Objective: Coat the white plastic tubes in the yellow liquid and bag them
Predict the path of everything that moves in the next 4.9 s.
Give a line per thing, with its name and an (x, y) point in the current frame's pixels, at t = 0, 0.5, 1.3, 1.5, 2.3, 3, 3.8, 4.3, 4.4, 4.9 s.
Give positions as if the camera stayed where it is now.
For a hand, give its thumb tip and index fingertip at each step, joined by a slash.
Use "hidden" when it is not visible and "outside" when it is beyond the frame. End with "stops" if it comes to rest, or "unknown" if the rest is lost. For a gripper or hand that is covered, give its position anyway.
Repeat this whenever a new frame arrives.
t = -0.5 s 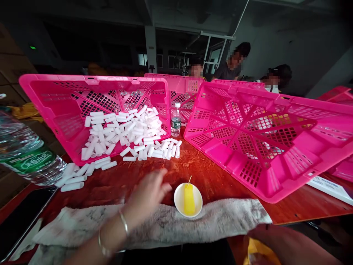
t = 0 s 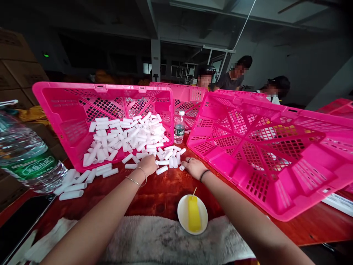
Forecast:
white plastic tube: (183, 167) (205, 205) (200, 206) (201, 208) (203, 220) (203, 218) (220, 242) hidden hidden hidden
white plastic tube: hidden (168, 200) (183, 208) (183, 209) (183, 209) (177, 205) (212, 250) hidden hidden hidden
white plastic tube: hidden hidden hidden hidden hidden hidden hidden (166, 167) (166, 174) (161, 197)
left hand: (159, 163)/(156, 162) (170, 204)/(172, 202) (194, 239)/(188, 200) (195, 238)/(188, 200) (196, 238)/(188, 200) (183, 215)/(184, 202) (223, 257)/(223, 264) (168, 171)/(164, 167) (167, 179)/(165, 173) (163, 201)/(166, 195)
right hand: (185, 167)/(182, 166) (210, 212)/(205, 201) (210, 212)/(199, 206) (207, 214)/(201, 205) (211, 220)/(206, 215) (214, 226)/(210, 222) (215, 221)/(223, 243) (225, 192)/(221, 188) (201, 163)/(194, 160) (202, 171)/(197, 166)

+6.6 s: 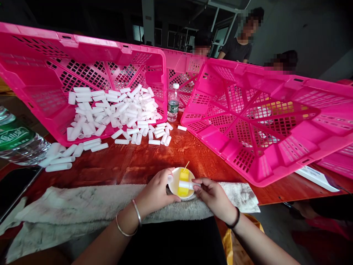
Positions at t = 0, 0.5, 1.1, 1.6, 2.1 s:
white plastic tube: (170, 179) (169, 178) (170, 178) (202, 223) hidden
white plastic tube: (188, 185) (186, 187) (192, 179) (209, 218) hidden
left hand: (179, 200)/(176, 171) (179, 201)/(176, 172) (169, 182)/(174, 176) (210, 232)/(206, 231) (153, 145)/(155, 142)
right hand: (195, 187)/(191, 185) (195, 195)/(190, 191) (198, 183)/(195, 176) (207, 203)/(212, 221) (205, 162)/(205, 156)

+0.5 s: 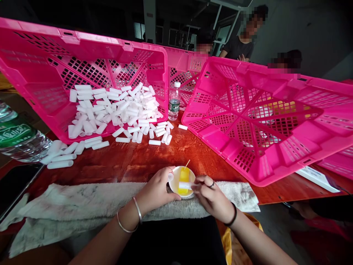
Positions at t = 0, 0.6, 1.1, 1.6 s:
white plastic tube: (170, 177) (171, 177) (202, 221) hidden
white plastic tube: (187, 185) (193, 178) (210, 216) hidden
left hand: (180, 199)/(177, 170) (170, 180)/(175, 175) (211, 230)/(206, 229) (154, 143)/(156, 141)
right hand: (196, 194)/(191, 189) (199, 181)/(196, 175) (208, 201)/(213, 220) (206, 161)/(206, 155)

